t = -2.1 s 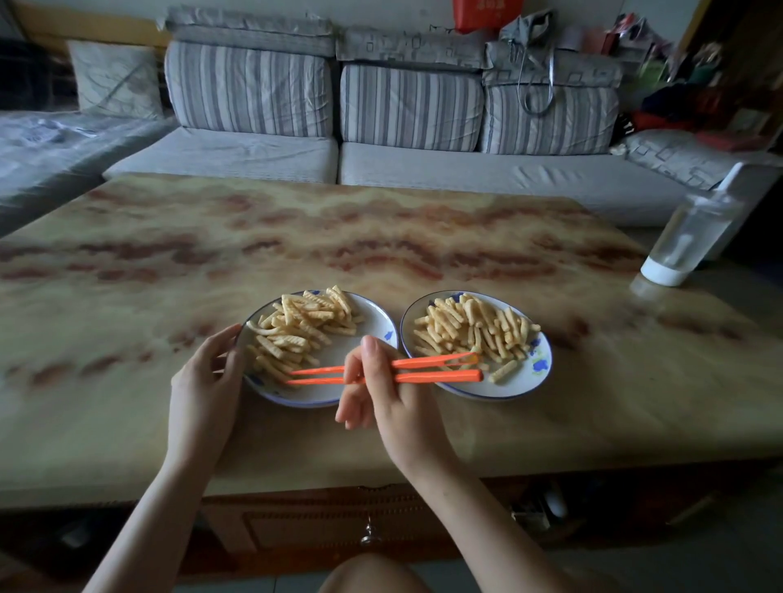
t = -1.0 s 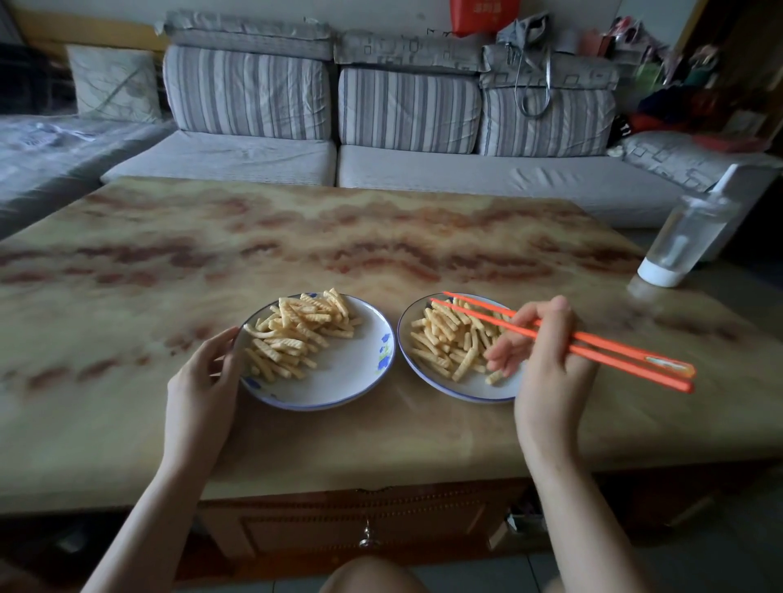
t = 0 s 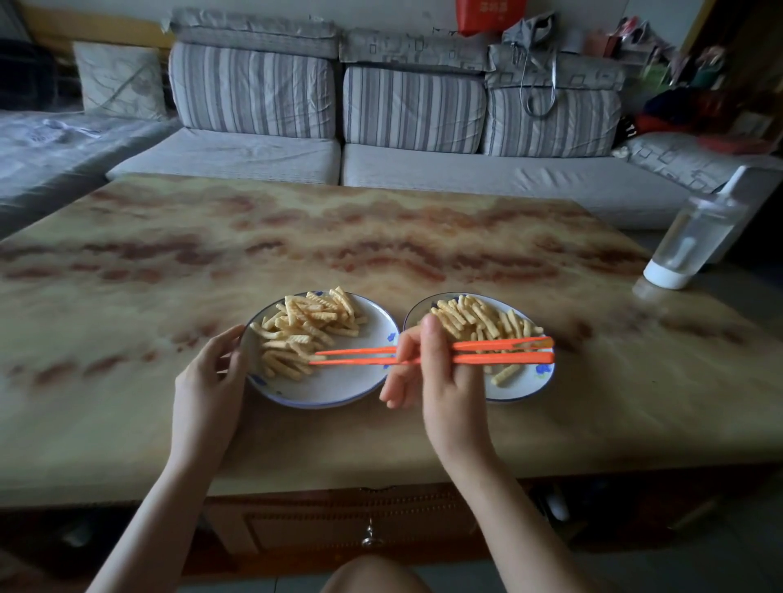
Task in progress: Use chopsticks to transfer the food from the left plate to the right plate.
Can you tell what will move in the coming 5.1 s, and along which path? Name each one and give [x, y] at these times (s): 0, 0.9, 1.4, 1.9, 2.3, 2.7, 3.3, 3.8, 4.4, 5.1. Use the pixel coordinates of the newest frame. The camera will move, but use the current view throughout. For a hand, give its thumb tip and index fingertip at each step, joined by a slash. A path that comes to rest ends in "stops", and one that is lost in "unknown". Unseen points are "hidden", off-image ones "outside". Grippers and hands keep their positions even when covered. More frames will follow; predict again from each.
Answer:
pair of orange chopsticks: [433, 353] [587, 340] [405, 365] [480, 341] [606, 336] [594, 336] [388, 373] [470, 345] [613, 335] [437, 356]
yellow snack stick: [306, 355] [453, 312] hidden hidden hidden hidden hidden hidden hidden hidden
yellow snack stick: hidden [275, 352] [275, 352] [333, 334] [465, 311] [451, 326] hidden hidden hidden hidden
yellow snack stick: hidden hidden hidden hidden hidden hidden [287, 356] [322, 339] [467, 327] hidden
right hand: [430, 322]/[399, 361] [579, 302]/[537, 330] [390, 337]/[369, 372] [485, 303]/[449, 345] [603, 302]/[557, 332] [588, 300]/[547, 331] [369, 339]/[352, 373] [471, 310]/[433, 351] [611, 300]/[563, 330] [430, 324]/[399, 361]

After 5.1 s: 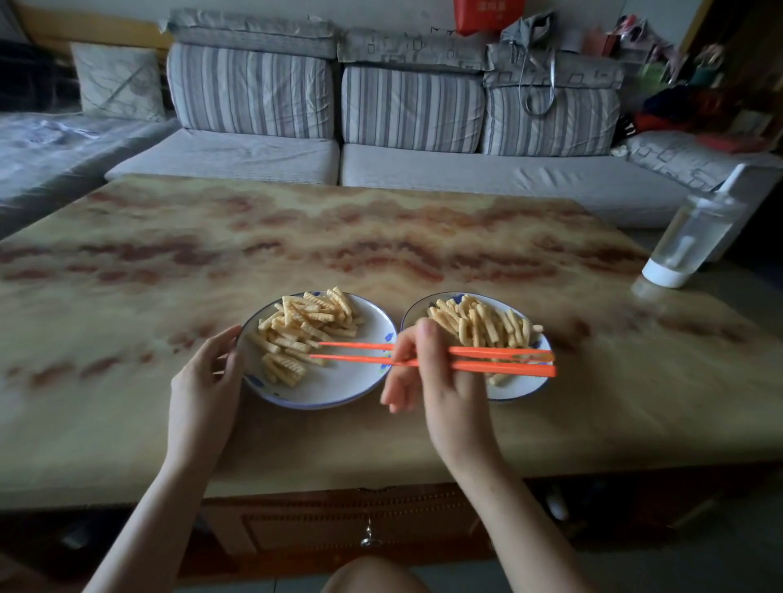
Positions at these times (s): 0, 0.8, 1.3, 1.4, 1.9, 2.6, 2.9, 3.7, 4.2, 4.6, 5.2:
pair of orange chopsticks: [433, 357] [524, 334] [605, 335] [609, 337] [408, 361] [417, 359] [524, 336] [495, 346] [416, 358] [523, 337] [586, 342]
yellow snack stick: [297, 346] [389, 312] [475, 331] [474, 336] hidden hidden hidden hidden hidden hidden hidden
yellow snack stick: hidden hidden hidden hidden [283, 375] [296, 363] [382, 316] hidden hidden hidden hidden
yellow snack stick: hidden hidden hidden hidden hidden [300, 378] [300, 378] [300, 378] [298, 380] [375, 325] hidden
right hand: [425, 325]/[394, 362] [519, 300]/[479, 333] [606, 303]/[560, 333] [604, 302]/[561, 330] [398, 332]/[375, 370] [411, 323]/[383, 368] [523, 301]/[484, 337] [490, 308]/[456, 348] [412, 322]/[385, 367] [525, 302]/[487, 340] [577, 303]/[534, 330]

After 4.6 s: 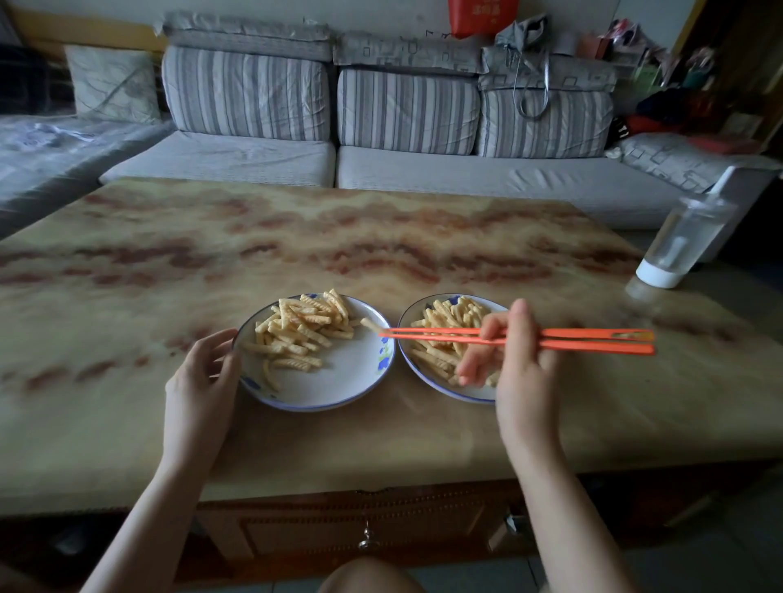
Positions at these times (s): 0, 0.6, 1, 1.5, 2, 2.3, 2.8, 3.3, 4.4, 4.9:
pair of orange chopsticks: [519, 337] [580, 342] [405, 372] [402, 371] [569, 345] [558, 347] [419, 362] [420, 356] [604, 344] [442, 362]
curved yellow snack stick: [269, 375] [269, 375] [269, 375] [281, 376] [448, 306] [441, 314] hidden hidden hidden hidden
yellow snack stick: hidden hidden hidden hidden [306, 360] [306, 360] [306, 360] [309, 361] [475, 317] [475, 319]
right hand: [520, 304]/[483, 341] [571, 304]/[530, 331] [393, 342]/[370, 380] [397, 336]/[369, 380] [566, 309]/[523, 339] [553, 308]/[514, 337] [407, 330]/[386, 366] [413, 324]/[389, 362] [603, 312]/[558, 337] [435, 331]/[404, 367]

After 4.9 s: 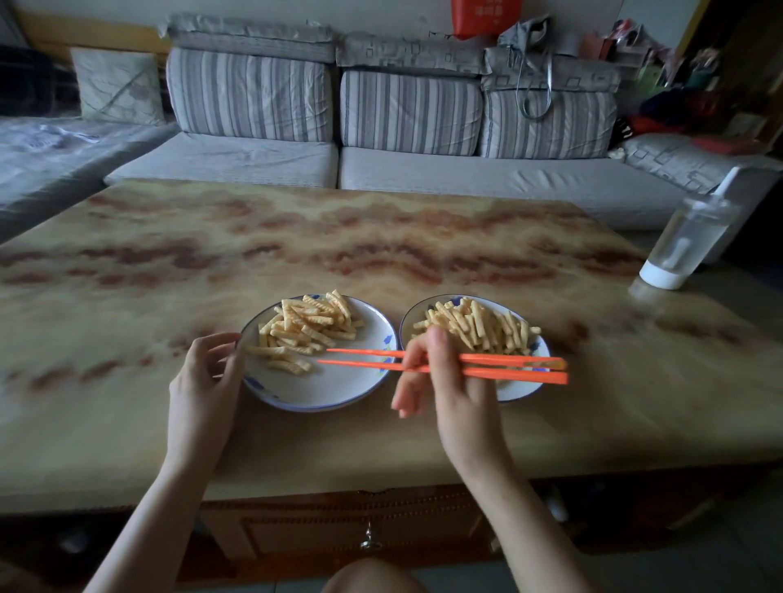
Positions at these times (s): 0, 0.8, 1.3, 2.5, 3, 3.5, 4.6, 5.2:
pair of orange chopsticks: [444, 363] [456, 354] [435, 360] [609, 340] [390, 368] [481, 340] [408, 358] [352, 373]
yellow snack stick: [298, 362] [330, 366] [336, 370] [476, 320] hidden hidden hidden hidden
yellow snack stick: [285, 367] [285, 367] [285, 367] [285, 367] [277, 370] [350, 326] hidden hidden
right hand: [437, 332]/[405, 368] [454, 319]/[424, 361] [423, 329]/[402, 369] [603, 302]/[560, 326] [374, 339]/[356, 375] [479, 304]/[444, 343] [392, 325]/[371, 358] [334, 340]/[321, 371]

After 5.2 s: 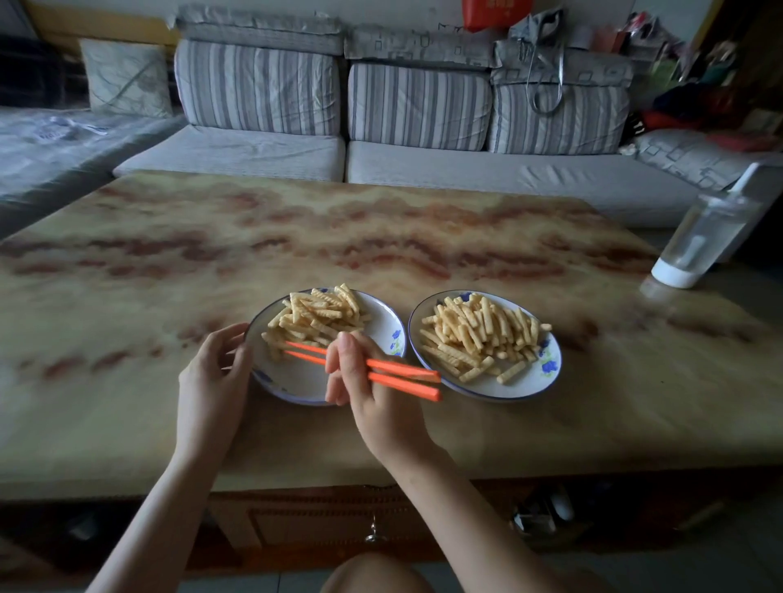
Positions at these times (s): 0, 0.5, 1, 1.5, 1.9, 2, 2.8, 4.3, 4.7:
pair of orange chopsticks: [362, 367] [547, 332] [645, 340] [482, 346] [381, 358] [377, 357] [618, 329] [382, 357] [537, 321]
yellow snack stick: [272, 344] [403, 285] [506, 318] hidden hidden hidden hidden hidden hidden
yellow snack stick: hidden [287, 352] [287, 352] [287, 352] [287, 352] [287, 352] [488, 288] hidden hidden
yellow snack stick: hidden [277, 350] [277, 350] [277, 350] [277, 350] [277, 350] [277, 350] [282, 354] [395, 289]
right hand: [345, 334]/[330, 365] [549, 295]/[506, 326] [644, 309]/[592, 337] [470, 310]/[437, 342] [367, 327]/[347, 363] [362, 327]/[345, 361] [619, 293]/[572, 317] [372, 322]/[347, 365] [541, 288]/[502, 316]

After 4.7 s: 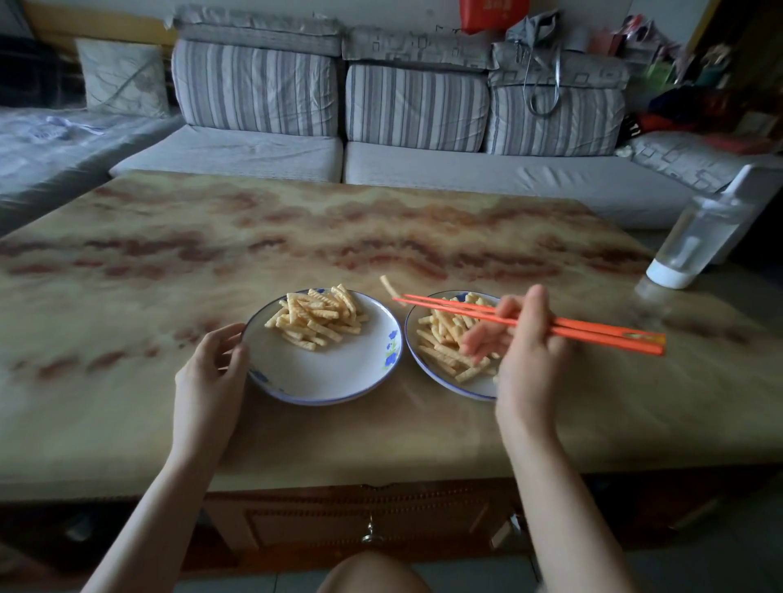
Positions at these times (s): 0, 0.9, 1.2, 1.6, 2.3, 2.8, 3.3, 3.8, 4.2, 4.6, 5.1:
pair of orange chopsticks: [532, 322] [464, 326] [423, 328] [526, 320] [571, 324] [413, 337] [433, 335] [597, 329] [611, 330] [472, 333] [597, 328]
yellow snack stick: hidden [326, 332] [323, 332] [382, 301] [427, 334] hidden hidden hidden hidden hidden hidden
yellow snack stick: hidden hidden hidden hidden hidden hidden [317, 345] [434, 314] [443, 320] hidden hidden
ridged yellow snack stick: hidden hidden hidden hidden hidden hidden hidden [353, 352] [353, 352] [352, 352] [432, 316]
right hand: [536, 289]/[498, 317] [466, 293]/[432, 327] [420, 298]/[393, 331] [540, 290]/[499, 317] [574, 292]/[535, 322] [409, 306]/[384, 340] [432, 305]/[405, 342] [600, 297]/[559, 325] [608, 299]/[570, 329] [470, 299]/[444, 338] [605, 299]/[566, 327]

